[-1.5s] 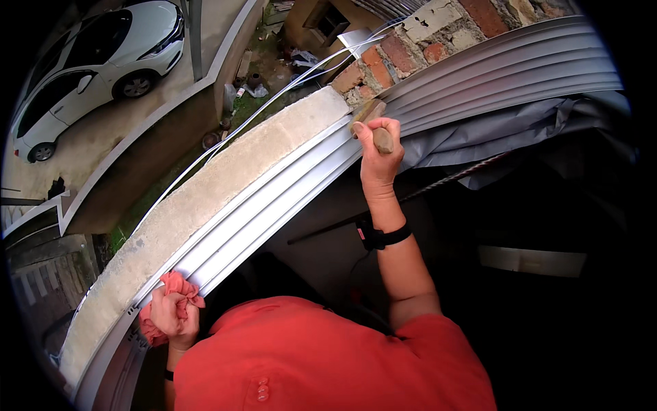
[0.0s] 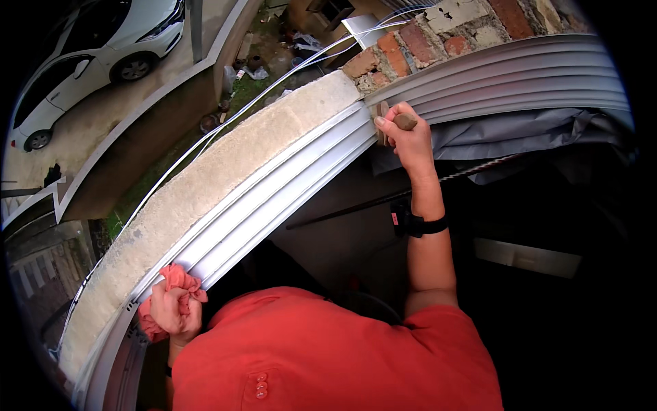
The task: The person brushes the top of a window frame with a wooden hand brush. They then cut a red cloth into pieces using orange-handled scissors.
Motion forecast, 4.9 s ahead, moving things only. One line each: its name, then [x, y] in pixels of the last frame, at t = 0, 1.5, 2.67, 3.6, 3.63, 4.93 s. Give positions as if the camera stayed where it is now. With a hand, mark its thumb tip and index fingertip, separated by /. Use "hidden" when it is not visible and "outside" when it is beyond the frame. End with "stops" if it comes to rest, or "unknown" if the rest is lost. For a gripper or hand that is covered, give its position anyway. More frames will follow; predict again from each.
wooden hand brush: [392, 121] [385, 110] [389, 213] [343, 362] [340, 363] hidden
red cloth: [174, 291] [177, 292] [178, 291] hidden hidden [118, 255]
orange-handled scissors: hidden hidden hidden [347, 385] [347, 385] [325, 380]
left hand: [187, 296]/[185, 293] [191, 302]/[186, 295] [189, 291]/[185, 287] [148, 205]/[145, 197] [150, 203]/[147, 195] [132, 210]/[125, 200]
right hand: [378, 117]/[389, 123] [374, 117]/[382, 116] [399, 215]/[395, 212] [355, 364]/[345, 360] [352, 368]/[343, 364] [319, 379]/[319, 379]

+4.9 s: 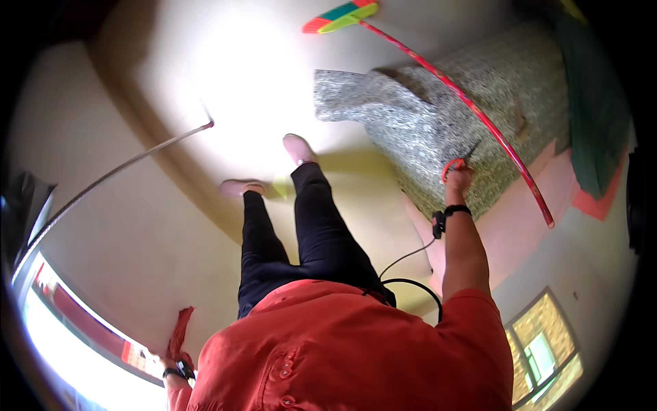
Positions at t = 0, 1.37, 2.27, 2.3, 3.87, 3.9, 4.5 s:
red cloth: [181, 337] [150, 371] [144, 358] [153, 353] [142, 324] [141, 323] [111, 300]
orange-handled scissors: [461, 163] [103, 308] [83, 305] [83, 305] [47, 227] [45, 224] [39, 240]
left hand: [152, 329]/[151, 328] [137, 377]/[137, 374] [161, 374]/[157, 372] [169, 367]/[165, 365] [151, 330]/[148, 327] [147, 328]/[146, 326] [114, 299]/[110, 298]
right hand: [458, 166]/[460, 163] [115, 291]/[105, 282] [82, 282]/[84, 287] [82, 283]/[85, 287] [57, 197]/[49, 193] [58, 195]/[49, 191] [49, 213]/[43, 212]

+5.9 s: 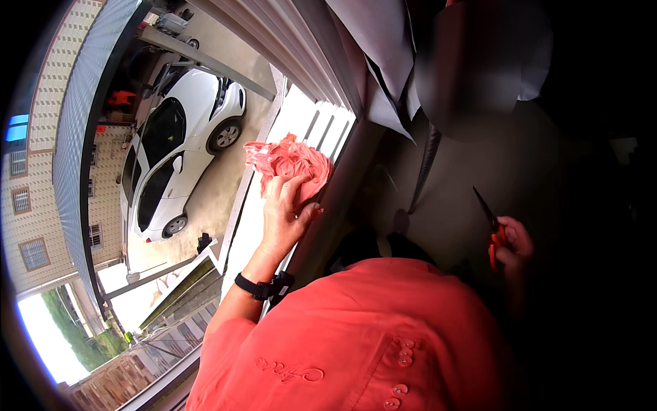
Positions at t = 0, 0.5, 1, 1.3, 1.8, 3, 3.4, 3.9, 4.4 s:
red cloth: [292, 165] [214, 165] [275, 243] [281, 238] [291, 210] [308, 157] [299, 170] [295, 176] [285, 193]
orange-handled scissors: [496, 227] [475, 217] [393, 211] [333, 174] [328, 144] [430, 193] [424, 197] [379, 167] [374, 158]
left hand: [310, 207]/[307, 179] [165, 192]/[161, 164] [258, 277]/[246, 263] [265, 249]/[240, 237] [301, 179]/[295, 163] [314, 131]/[307, 123] [315, 125]/[311, 123] [341, 146]/[334, 139] [323, 173]/[321, 164]
right hand: [500, 250]/[498, 219] [486, 234]/[474, 207] [419, 214]/[394, 200] [349, 181]/[332, 171] [340, 148]/[343, 149] [442, 214]/[435, 185] [437, 222]/[430, 196] [388, 182]/[381, 166] [383, 164]/[383, 157]

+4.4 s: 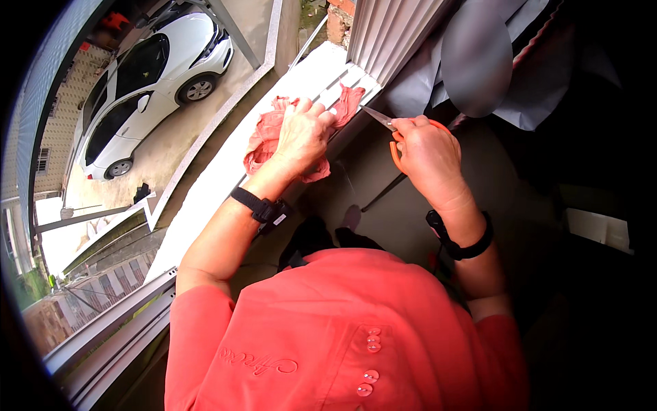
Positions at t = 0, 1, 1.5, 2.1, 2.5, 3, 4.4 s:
red cloth: [282, 139] [247, 202] [223, 245] [201, 243] [202, 240] [208, 235] [196, 237]
orange-handled scissors: [395, 127] [332, 165] [289, 182] [293, 201] [285, 206] [273, 205] [308, 181]
left hand: [329, 131]/[329, 121] [236, 215]/[239, 201] [225, 248]/[215, 248] [250, 228]/[242, 214] [259, 223]/[254, 214] [270, 211]/[264, 204] [252, 225]/[237, 209]
right hand: [402, 135]/[403, 129] [349, 167]/[337, 159] [303, 178]/[292, 174] [316, 200]/[292, 193] [300, 210]/[284, 201] [285, 204]/[264, 194] [344, 172]/[315, 175]

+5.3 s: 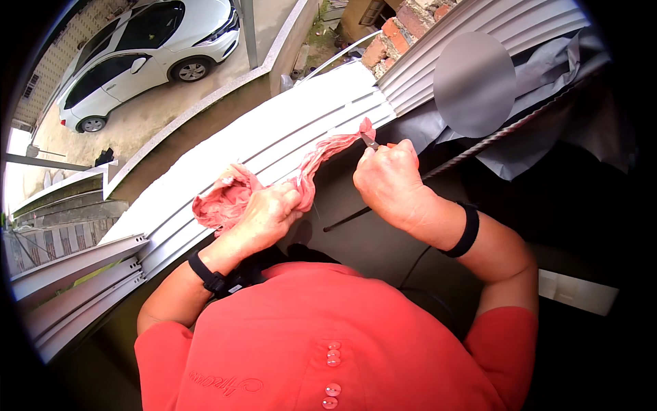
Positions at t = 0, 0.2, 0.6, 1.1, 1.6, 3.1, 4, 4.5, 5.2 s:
red cloth: [246, 193] [280, 194] [313, 164] [317, 164] [324, 158] [344, 164] [325, 156] [326, 154] [313, 154]
orange-handled scissors: [374, 146] [383, 138] [379, 141] [388, 128] [381, 144] [388, 129] [394, 153] [393, 143] [376, 113]
left hand: [295, 212]/[291, 202] [321, 221]/[319, 211] [303, 170]/[307, 155] [307, 176]/[310, 161] [301, 171]/[308, 158] [301, 191]/[314, 188] [270, 172]/[286, 168] [275, 172]/[293, 167] [298, 153]/[318, 134]
right hand: [384, 179]/[383, 177] [385, 171]/[388, 171] [359, 164]/[362, 168] [366, 143]/[368, 143] [384, 179]/[381, 159] [386, 154]/[385, 146] [386, 180]/[389, 175] [386, 167]/[388, 161] [375, 120]/[385, 100]

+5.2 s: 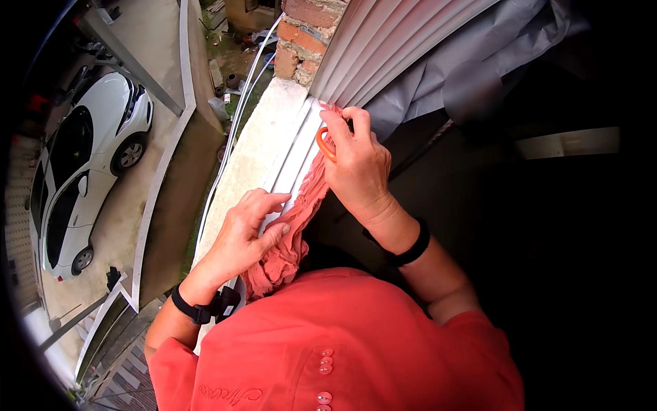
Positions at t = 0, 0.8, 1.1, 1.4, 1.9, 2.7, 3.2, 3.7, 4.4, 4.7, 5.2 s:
red cloth: [297, 221] [312, 210] [306, 212] [304, 214] [314, 169] [327, 139] [325, 139] [321, 145] [319, 149] [320, 152] [320, 145]
orange-handled scissors: [330, 139] [317, 145] [307, 164] [303, 160] [319, 166] [327, 153] [320, 151] [327, 153] [321, 152] [324, 151] [330, 149]
left hand: [283, 229]/[288, 198] [320, 164]/[321, 152] [306, 177]/[307, 173] [302, 170]/[303, 162] [321, 184]/[321, 170] [324, 174]/[325, 162] [320, 166]/[322, 160] [319, 183]/[322, 170] [307, 181]/[306, 174] [314, 179]/[313, 174] [321, 172]/[321, 165]
right hand: [332, 144]/[330, 120] [326, 147]/[326, 136] [312, 167]/[314, 152] [313, 158]/[316, 147] [324, 156]/[324, 148] [329, 144]/[329, 136] [326, 146]/[327, 136] [329, 154]/[327, 140] [351, 142]/[350, 122] [362, 148]/[359, 129] [345, 157]/[340, 130]

